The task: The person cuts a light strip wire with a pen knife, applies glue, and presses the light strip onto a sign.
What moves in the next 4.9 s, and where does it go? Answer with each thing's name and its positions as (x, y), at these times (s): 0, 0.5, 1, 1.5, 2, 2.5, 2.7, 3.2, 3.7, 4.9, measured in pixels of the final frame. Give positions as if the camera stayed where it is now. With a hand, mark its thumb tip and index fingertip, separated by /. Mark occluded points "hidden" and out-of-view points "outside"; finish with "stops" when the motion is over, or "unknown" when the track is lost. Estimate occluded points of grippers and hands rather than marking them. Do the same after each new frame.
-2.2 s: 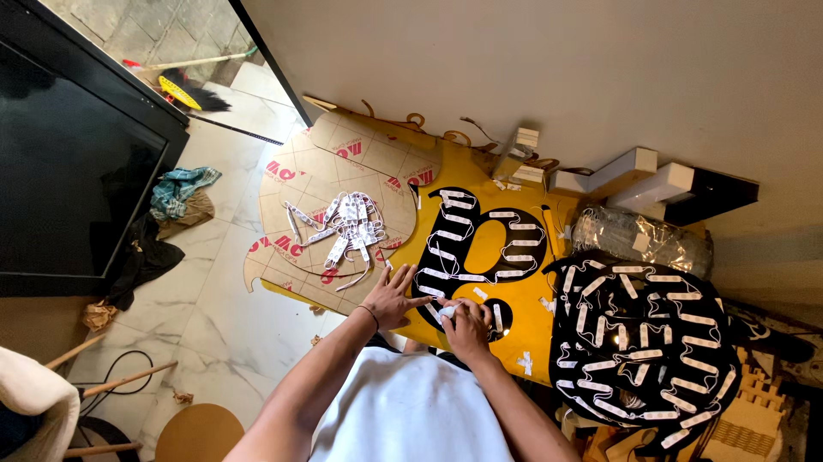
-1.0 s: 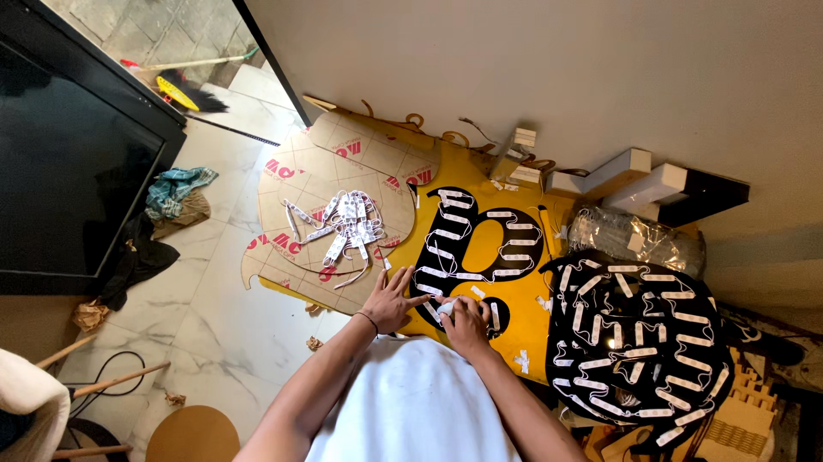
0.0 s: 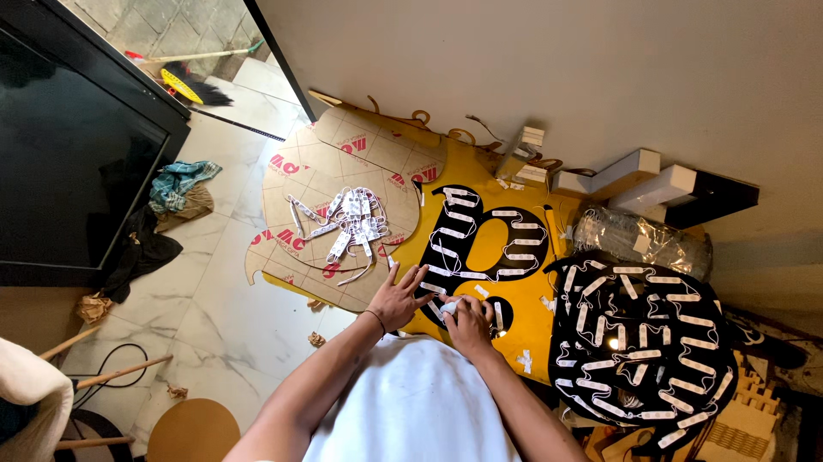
small white glue bottle: (449, 307) (449, 308) (448, 307) (447, 309) (448, 309) (480, 304) (512, 325) (516, 360) (500, 364) (440, 316)
left hand: (413, 313)/(433, 297) (413, 314)/(433, 297) (413, 315)/(433, 298) (414, 315)/(434, 297) (414, 314)/(434, 298) (412, 302)/(417, 278) (383, 308)/(386, 291) (283, 368)/(279, 382) (296, 345)/(294, 360) (415, 318)/(430, 296)
right hand: (443, 311)/(449, 304) (445, 312)/(449, 306) (444, 313)/(449, 306) (444, 313)/(448, 308) (444, 313)/(449, 307) (464, 304)/(468, 304) (494, 323)/(501, 318) (506, 359)/(514, 348) (493, 366)/(500, 354) (435, 323)/(438, 306)

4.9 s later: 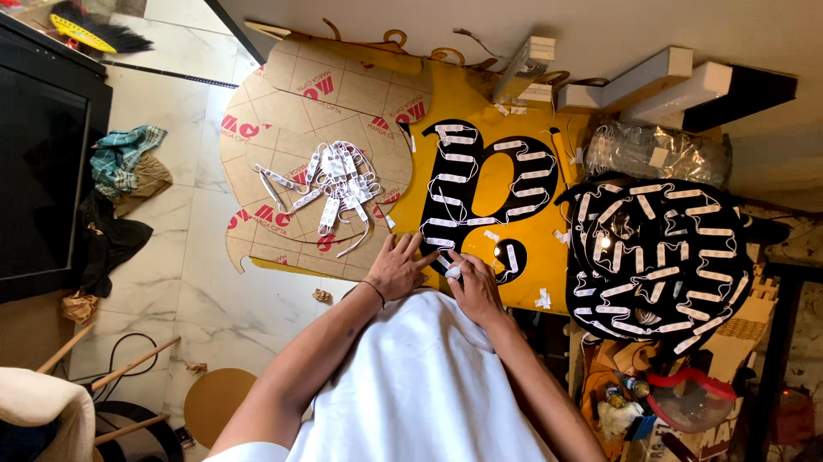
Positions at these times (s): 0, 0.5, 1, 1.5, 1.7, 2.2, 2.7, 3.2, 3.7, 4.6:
small white glue bottle: (454, 272) (476, 279) (492, 284) (495, 254) (495, 241) stops
left hand: (427, 277)/(439, 251) (425, 277)/(437, 251) (426, 274)/(431, 245) (420, 265)/(416, 238) (420, 265)/(416, 234) (416, 269)/(417, 235) (415, 269)/(415, 243) (419, 269)/(420, 242) (419, 268)/(420, 236) (416, 267)/(433, 237)
right hand: (450, 279)/(450, 261) (469, 287)/(476, 279) (484, 289)/(490, 284) (487, 257)/(495, 254) (487, 245)/(493, 236) (440, 251)/(445, 246) (427, 237)/(431, 240) (431, 234)/(436, 240) (434, 232)/(441, 239) (453, 243)/(456, 246)

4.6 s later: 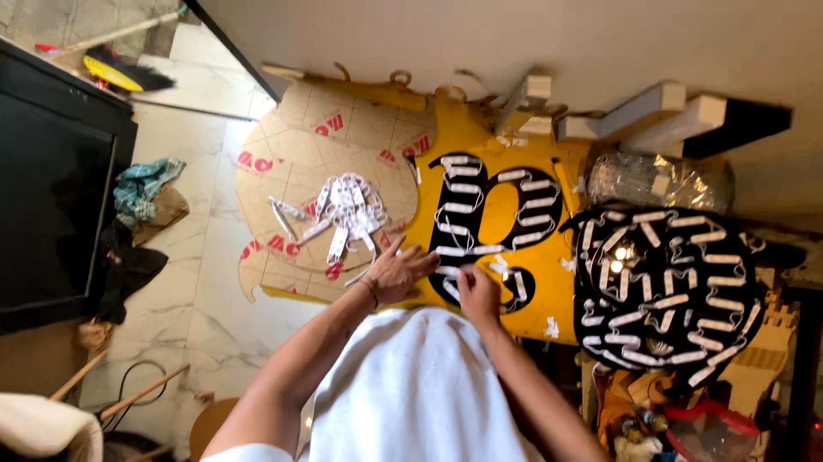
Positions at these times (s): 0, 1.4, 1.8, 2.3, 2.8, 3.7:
small white glue bottle: (498, 268) (481, 279) (479, 278) (479, 279) (497, 274) (495, 273)
right hand: (458, 271)/(461, 274) (487, 281)/(483, 284) (485, 278)/(481, 288) (484, 278)/(481, 287) (492, 279)/(495, 271) (493, 277)/(503, 263)

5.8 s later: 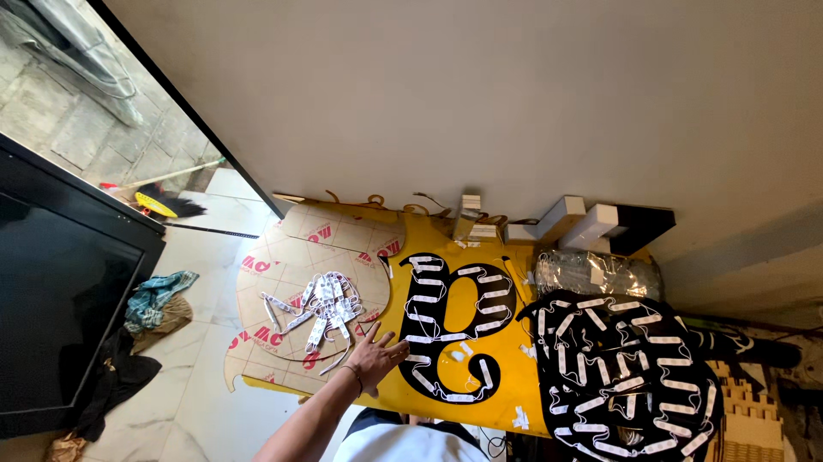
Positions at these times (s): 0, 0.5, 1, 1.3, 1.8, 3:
left hand: (376, 400)/(411, 353) (374, 398)/(409, 356) (378, 396)/(410, 356) (378, 390)/(410, 351) (375, 388)/(405, 351) (386, 384)/(406, 351)

